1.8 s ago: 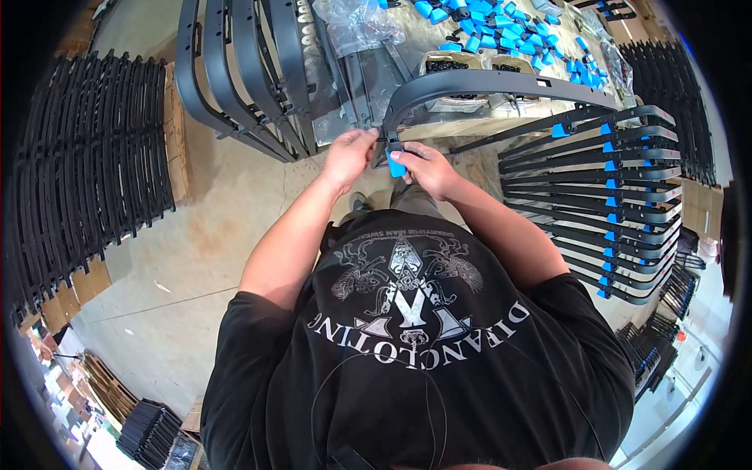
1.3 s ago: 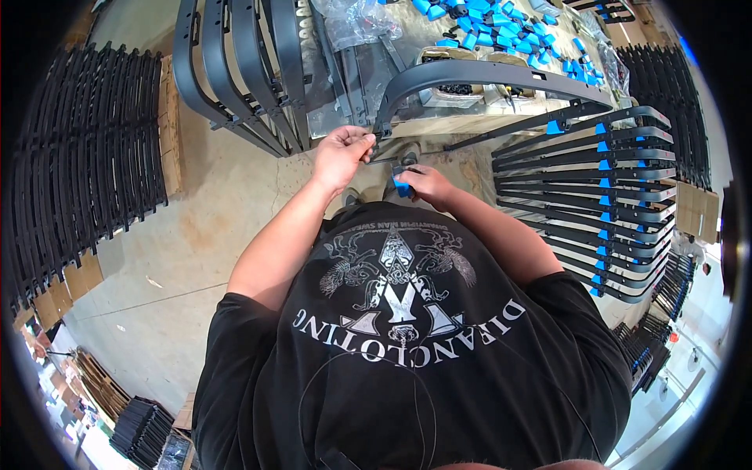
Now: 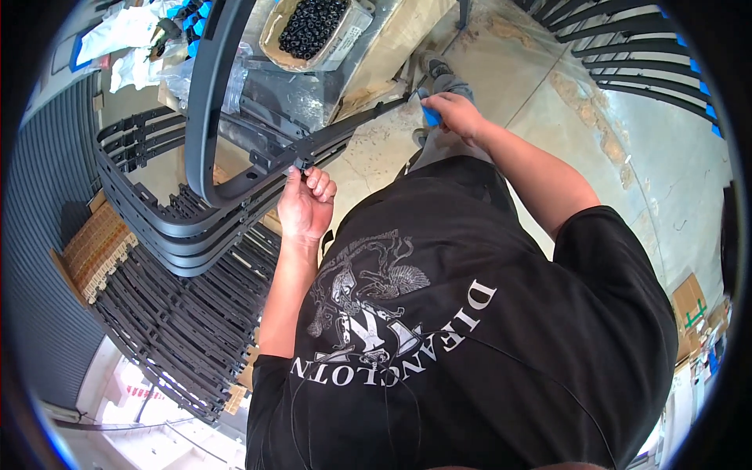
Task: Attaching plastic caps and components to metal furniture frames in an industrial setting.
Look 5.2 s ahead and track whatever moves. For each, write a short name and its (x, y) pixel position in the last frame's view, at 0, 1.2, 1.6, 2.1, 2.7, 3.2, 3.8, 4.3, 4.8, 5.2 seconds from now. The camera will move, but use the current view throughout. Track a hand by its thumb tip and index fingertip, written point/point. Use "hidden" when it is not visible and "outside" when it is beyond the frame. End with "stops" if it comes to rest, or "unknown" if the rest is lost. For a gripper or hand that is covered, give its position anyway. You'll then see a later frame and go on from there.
black U-shaped metal frame: (211, 76) (211, 76) (211, 76) (211, 76) (211, 76) (211, 76) (211, 76) (211, 76) (211, 76) (323, 67)
blue and black plastic latch: (429, 112) (413, 118) (427, 119) (373, 161) (358, 198) (373, 167) (380, 110) (317, 47) (317, 37) (317, 37)
small black plastic cap: (304, 169) (305, 182) (294, 197) (351, 184) hidden hidden hidden hidden hidden hidden
left hand: (288, 165)/(306, 176) (295, 178)/(305, 179) (280, 193)/(292, 196) (354, 191)/(358, 174) (343, 177)/(349, 177) (359, 176)/(358, 152) (352, 190)/(347, 164) (342, 196)/(340, 178) (233, 138)/(176, 127) (281, 215)/(255, 209)
right hand: (423, 101)/(426, 111) (408, 111)/(408, 119) (424, 109)/(421, 115) (373, 175)/(382, 164) (361, 138)/(365, 135) (338, 156)/(343, 165) (366, 95)/(367, 104) (294, 29)/(296, 21) (440, 100)/(442, 100) outside

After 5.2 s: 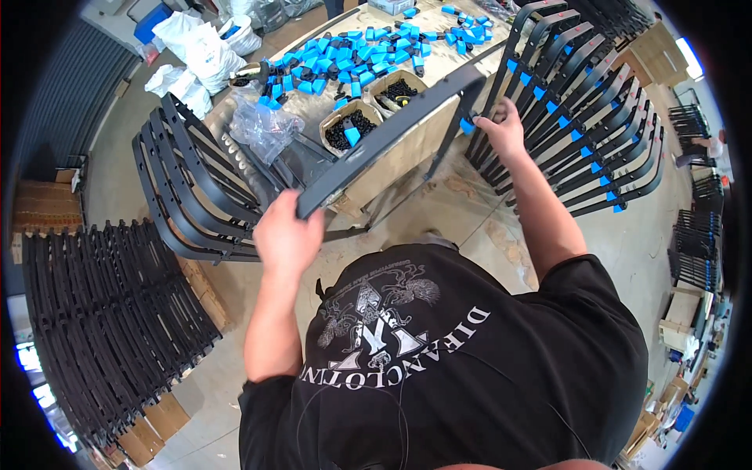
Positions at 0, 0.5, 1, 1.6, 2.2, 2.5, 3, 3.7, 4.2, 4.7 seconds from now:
black U-shaped metal frame: (385, 135) (351, 238) (378, 227) (437, 253) (530, 295) (603, 336) (645, 345) (683, 283) (692, 194) (682, 127)
left hand: (313, 210)/(297, 199) (253, 304)/(240, 303) (266, 306)/(251, 303) (313, 295)/(302, 289) (435, 269)/(424, 272) (591, 296)/(590, 294) (666, 293)/(668, 285) (696, 239)/(698, 234) (694, 159)/(694, 155) (676, 94)/(675, 91)
right hand: (474, 121)/(493, 99) (438, 197)/(436, 185) (453, 190)/(456, 185) (501, 226)/(506, 213) (578, 302)/(580, 299) (615, 359)/(613, 360) (625, 398)/(624, 398) (662, 347)/(663, 347) (696, 231)/(694, 232) (693, 159)/(692, 160)

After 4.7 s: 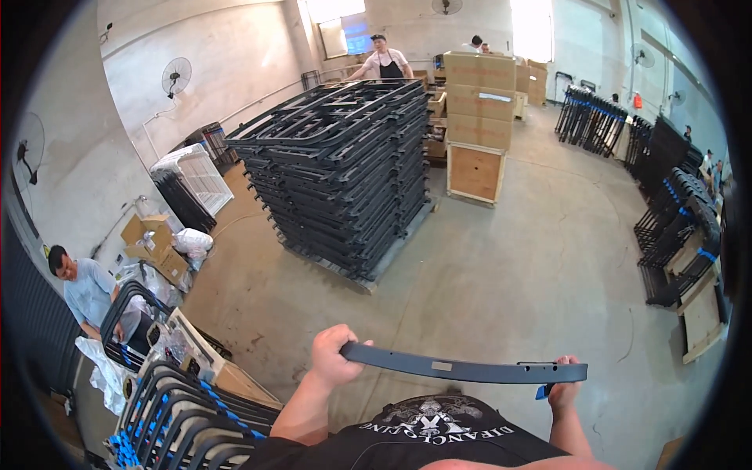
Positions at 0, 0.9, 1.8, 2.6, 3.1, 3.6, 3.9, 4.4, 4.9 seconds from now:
black U-shaped metal frame: (464, 371) (244, 247) (190, 215) (201, 169) (224, 142) (251, 121) (271, 111) (288, 101) (311, 90)
left hand: (370, 344)/(350, 348) (196, 272)/(189, 278) (151, 253)/(149, 254) (172, 188)/(171, 186) (199, 153)/(199, 153) (246, 117)/(243, 117) (262, 108)/(259, 108) (276, 100)/(273, 100) (302, 87)/(299, 87)
right hand: (564, 358)/(562, 364) (294, 209)/(297, 215) (208, 190)/(208, 190) (219, 155)/(219, 155) (238, 135)/(238, 134) (265, 121)/(264, 123) (284, 113)/(283, 113) (301, 101)/(301, 101) (321, 91)/(321, 91)

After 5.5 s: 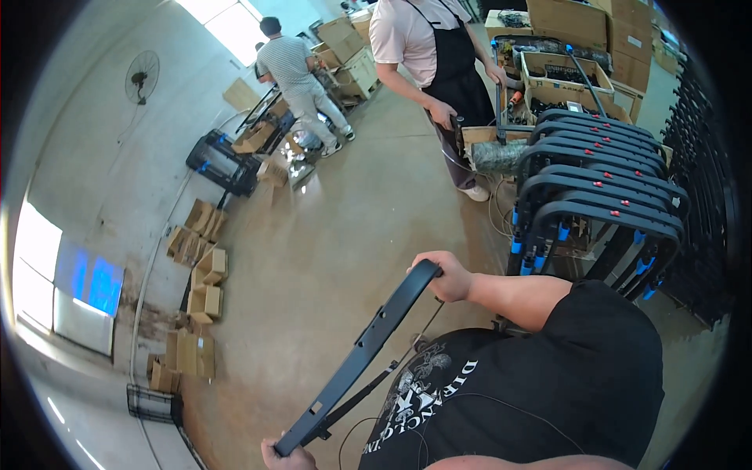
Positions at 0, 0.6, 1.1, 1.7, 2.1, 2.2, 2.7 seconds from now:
black U-shaped metal frame: (358, 358) (324, 199) (327, 156) (316, 151) stops
black electric screwdriver: (456, 132) (456, 132) (456, 132) (456, 132) (456, 132) (441, 144) (412, 165)
left hand: (282, 435)/(285, 444) (266, 243)/(262, 248) (290, 192)/(286, 195) (284, 183)/(280, 187) stops
right hand: (418, 277)/(415, 276) (383, 161)/(390, 164) (360, 128)/(368, 132) (428, 111)/(432, 107) (421, 114)/(410, 115) (417, 119)/(407, 121) (389, 136)/(382, 137)

